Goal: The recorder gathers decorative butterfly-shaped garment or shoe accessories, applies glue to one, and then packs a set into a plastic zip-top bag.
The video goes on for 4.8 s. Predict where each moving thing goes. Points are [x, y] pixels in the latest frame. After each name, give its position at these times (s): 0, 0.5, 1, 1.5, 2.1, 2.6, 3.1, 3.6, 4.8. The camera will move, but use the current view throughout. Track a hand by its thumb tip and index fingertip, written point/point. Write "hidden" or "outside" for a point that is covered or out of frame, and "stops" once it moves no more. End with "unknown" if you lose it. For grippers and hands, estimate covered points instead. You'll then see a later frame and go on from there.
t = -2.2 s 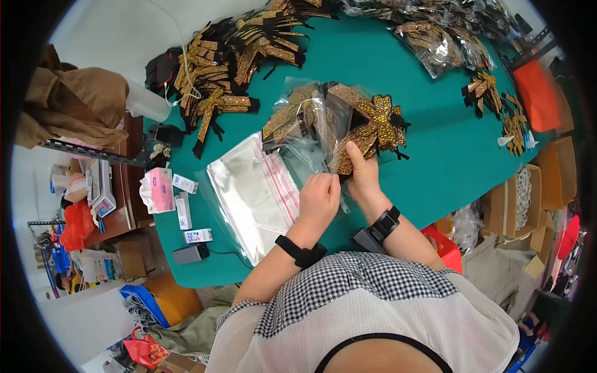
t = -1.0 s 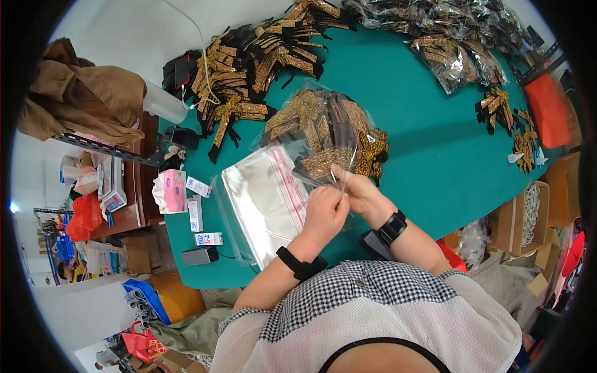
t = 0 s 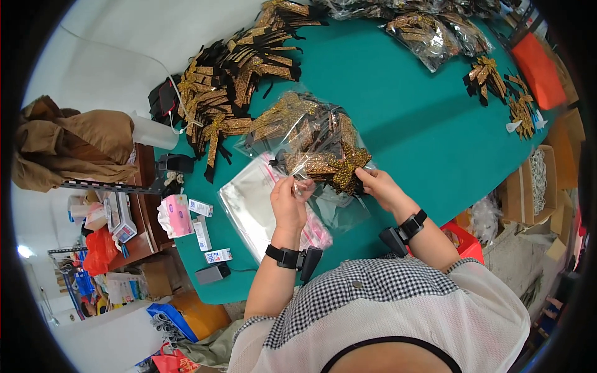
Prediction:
bunch of gold butterfly trims: [334, 160] [328, 154] [319, 145] [310, 147] [293, 146] [295, 142] [296, 149] [299, 150] [380, 106]
clear plastic bag of gold trims: [298, 137] [294, 140] [287, 142] [289, 139] [282, 142] [282, 143] [294, 143] [297, 142] [387, 114]
left hand: [288, 179]/[296, 182] [293, 175]/[300, 181] [326, 190]/[320, 199] [302, 194]/[306, 204] [313, 194]/[310, 203] [322, 202]/[318, 210] [301, 199]/[302, 203] [294, 192]/[286, 185] [360, 162]/[346, 153]
right hand: [357, 169]/[356, 173] [357, 149]/[341, 153] [325, 158]/[319, 155] [317, 165]/[310, 161] [300, 158]/[304, 156] [300, 161]/[301, 159] [341, 191]/[347, 164] [358, 140]/[356, 118] [442, 129]/[435, 123]

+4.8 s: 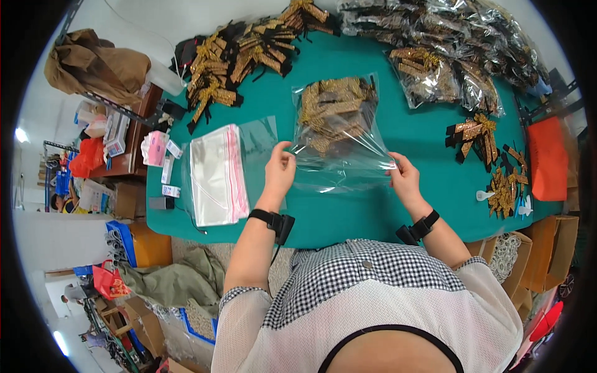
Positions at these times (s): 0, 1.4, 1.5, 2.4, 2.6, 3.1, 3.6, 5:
bunch of gold butterfly trims: [334, 119] [332, 134] stops
clear plastic bag of gold trims: [339, 129] [337, 147] [338, 149] [337, 149] [336, 148] [338, 148] [338, 142] [336, 130]
thin adhesive backing strip: hidden [349, 196] [348, 196] [356, 196] [355, 195] [359, 199] hidden [408, 172]
left hand: [296, 160]/[289, 148] [325, 204]/[329, 197] [325, 203]/[329, 198] [326, 206]/[326, 196] [326, 204]/[326, 194] [322, 189]/[325, 191] [310, 199]/[311, 199] [295, 190]/[306, 177]
right hand: [391, 162]/[388, 155] [331, 202]/[329, 197] [331, 203]/[331, 199] [332, 203]/[329, 197] [333, 203]/[331, 200] [335, 217]/[330, 212] [446, 303]/[445, 300] [385, 161]/[365, 158]

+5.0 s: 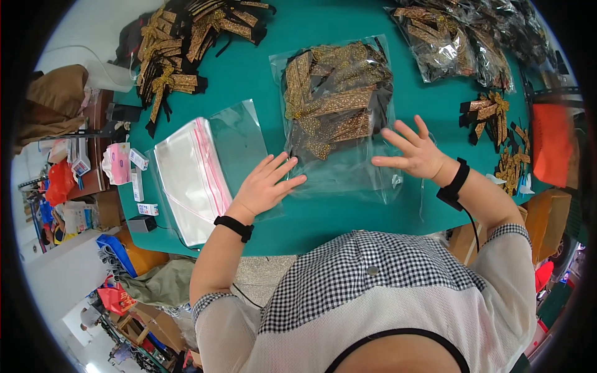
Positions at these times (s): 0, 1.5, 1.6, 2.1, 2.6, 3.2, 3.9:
bunch of gold butterfly trims: [336, 119] [340, 43] [345, 73] [340, 86] [332, 134] stops
clear plastic bag of gold trims: [338, 114] [334, 23] [345, 42] [342, 94] [338, 134] [338, 137] [339, 143]
left hand: [291, 191]/[303, 176] outside outside [270, 118]/[282, 110] [287, 215]/[289, 215] [290, 215]/[298, 208] [275, 203]/[284, 183]
right hand: [399, 151]/[379, 152] outside outside [432, 113]/[417, 108] [424, 201]/[418, 201] [364, 219]/[363, 212] [422, 201]/[415, 193]

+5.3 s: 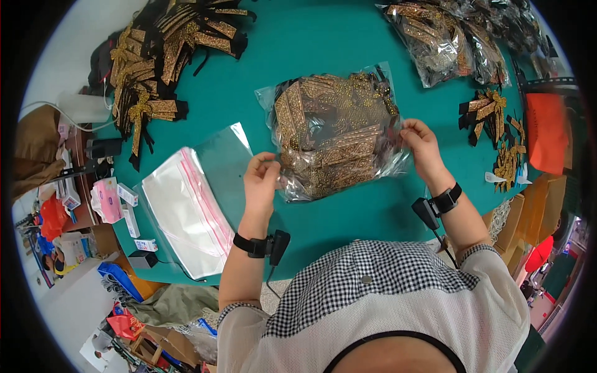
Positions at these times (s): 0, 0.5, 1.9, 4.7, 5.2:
bunch of gold butterfly trims: [334, 157] [334, 155] [341, 55] hidden hidden
clear plastic bag of gold trims: [334, 134] [332, 135] [346, 38] hidden hidden
left hand: [276, 160]/[277, 159] [282, 152]/[279, 150] [242, 43]/[237, 38] [271, 338]/[275, 336] [259, 356]/[264, 355]
right hand: [403, 126]/[402, 129] [383, 128]/[382, 133] [379, 80]/[379, 70] unknown

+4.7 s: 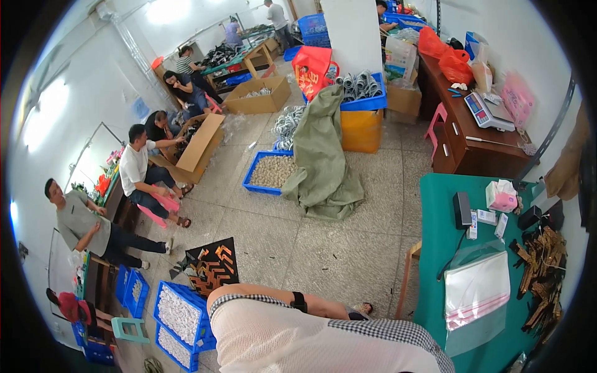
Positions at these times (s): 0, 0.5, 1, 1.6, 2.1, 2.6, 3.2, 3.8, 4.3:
large pile of gold and black trims: [546, 300] [546, 300] [546, 300] [546, 300] [546, 300] [545, 302] [546, 299] [544, 300] [537, 308]
left hand: [357, 320]/[355, 324] [364, 317]/[361, 322] [356, 304]/[352, 305] [448, 293]/[460, 283] [486, 293]/[488, 290] [504, 295]/[508, 295] [495, 309]/[496, 308] [483, 311]/[483, 311] [479, 314]/[480, 313]

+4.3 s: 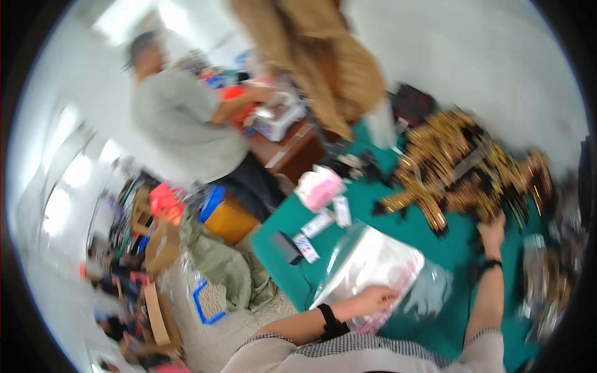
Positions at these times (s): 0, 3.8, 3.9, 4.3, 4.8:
large pile of gold and black trims: [485, 191] [460, 241] stops
stack of gold butterfly trims: [534, 177] hidden hidden [539, 217] outside
left hand: [394, 301]/[397, 294] [395, 299]/[395, 284] [396, 298]/[395, 282] [406, 293]/[401, 281] [402, 334]/[412, 321]

